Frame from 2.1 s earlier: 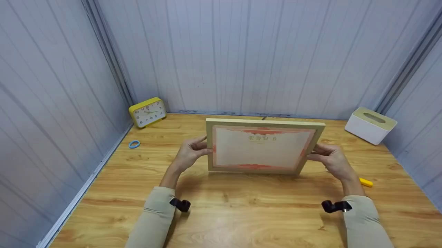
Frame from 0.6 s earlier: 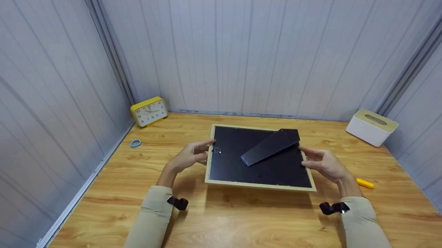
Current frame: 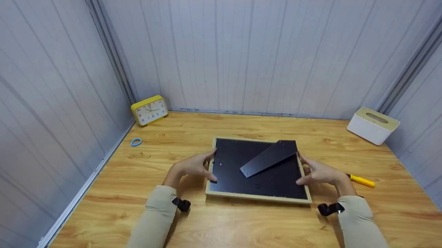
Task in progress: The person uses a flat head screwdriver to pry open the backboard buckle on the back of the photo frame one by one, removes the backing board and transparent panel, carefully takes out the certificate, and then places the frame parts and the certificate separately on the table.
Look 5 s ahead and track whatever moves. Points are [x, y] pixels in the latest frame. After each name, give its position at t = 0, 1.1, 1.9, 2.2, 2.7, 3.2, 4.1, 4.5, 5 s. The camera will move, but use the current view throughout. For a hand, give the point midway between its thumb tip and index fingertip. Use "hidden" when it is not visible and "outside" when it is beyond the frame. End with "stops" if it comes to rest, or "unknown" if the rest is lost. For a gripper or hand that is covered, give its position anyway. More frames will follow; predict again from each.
yellow-handled flat head screwdriver: [355, 178] [355, 178] [355, 178] [355, 178] [355, 178] [355, 178] [355, 169] [328, 158] [285, 152]
right hand: [294, 163] [292, 171] [293, 170] [293, 169] [305, 163] [347, 166] [356, 171] [330, 160] [288, 153]

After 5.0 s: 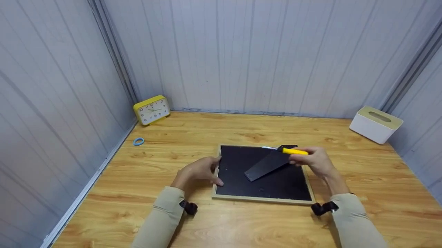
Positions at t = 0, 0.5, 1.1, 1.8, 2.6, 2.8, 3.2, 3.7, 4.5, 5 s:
yellow-handled flat head screwdriver: [285, 150] [254, 152] [239, 164] [239, 164] [219, 155] [218, 156] [235, 162] [259, 159] [311, 159] [306, 162]
left hand: [220, 168] [218, 171] [217, 172] [217, 172] [219, 172] [219, 173] [218, 173] [218, 172] [218, 172] [217, 183]
right hand: [289, 152] [258, 152] [242, 163] [242, 164] [217, 156] [216, 156] [234, 164] [262, 161] [301, 167] [300, 165]

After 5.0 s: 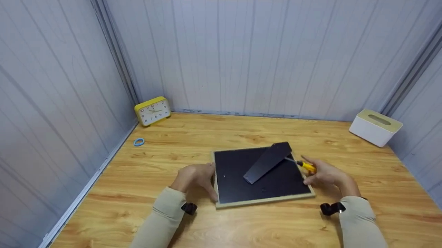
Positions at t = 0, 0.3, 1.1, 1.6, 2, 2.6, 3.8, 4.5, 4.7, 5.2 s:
wooden photo frame: [259, 175] [258, 177] [256, 181] [253, 186] [254, 187] [260, 183] stops
yellow-handled flat head screwdriver: [301, 164] [302, 168] [302, 162] [292, 162] [286, 159] [284, 155] [262, 163] [252, 171] stops
left hand: [215, 184] [214, 171] [209, 180] [218, 171] [221, 177] [227, 185] [227, 179] stops
right hand: [299, 167] [299, 172] [297, 167] [292, 169] [286, 165] [283, 156] [265, 163] [254, 170] stops

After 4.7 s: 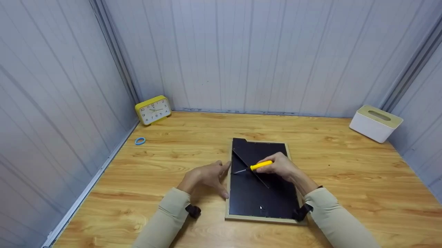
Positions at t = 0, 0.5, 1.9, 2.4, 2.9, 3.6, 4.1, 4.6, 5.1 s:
wooden photo frame: [263, 179] [263, 179] [263, 179] [263, 179] [263, 179] [264, 180] [266, 181] [267, 185] [277, 184]
yellow-handled flat head screwdriver: [253, 167] [252, 169] [234, 157] [251, 167] [277, 164] [292, 165] [294, 183] [298, 174] [312, 154]
left hand: [228, 177] [228, 177] [229, 180] [229, 177] [228, 177] [227, 192] [223, 144] [221, 151] [233, 173]
right hand: [255, 167] [253, 169] [231, 162] [252, 166] [279, 166] [293, 169] [294, 184] [299, 179] [311, 160]

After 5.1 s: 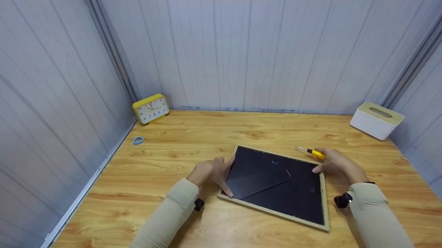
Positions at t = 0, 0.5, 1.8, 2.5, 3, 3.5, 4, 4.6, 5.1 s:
yellow-handled flat head screwdriver: [312, 152] [317, 146] [269, 172] [257, 174] [252, 168] [238, 160] [245, 165] [280, 170] [327, 172]
right hand: [311, 158] [315, 152] [271, 173] [259, 175] [251, 166] [235, 164] [243, 165] [282, 171] [325, 180]

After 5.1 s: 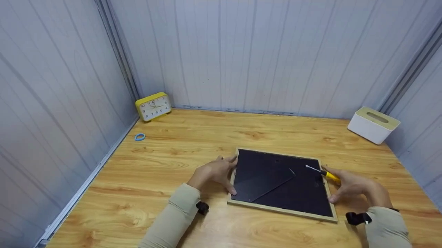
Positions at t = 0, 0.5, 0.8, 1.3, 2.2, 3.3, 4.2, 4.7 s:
wooden photo frame: [281, 183] [281, 182] [281, 181] [280, 184] [293, 189] [298, 186] stops
yellow-handled flat head screwdriver: [324, 173] [321, 167] [314, 171] [311, 175] [319, 157] [318, 153] [295, 166] [289, 176]
left hand: [236, 175] [238, 183] [240, 171] [236, 166] [257, 193] [263, 195] stops
right hand: [322, 181] [320, 175] [312, 175] [312, 183] [317, 161] [315, 155] [298, 168] [290, 179]

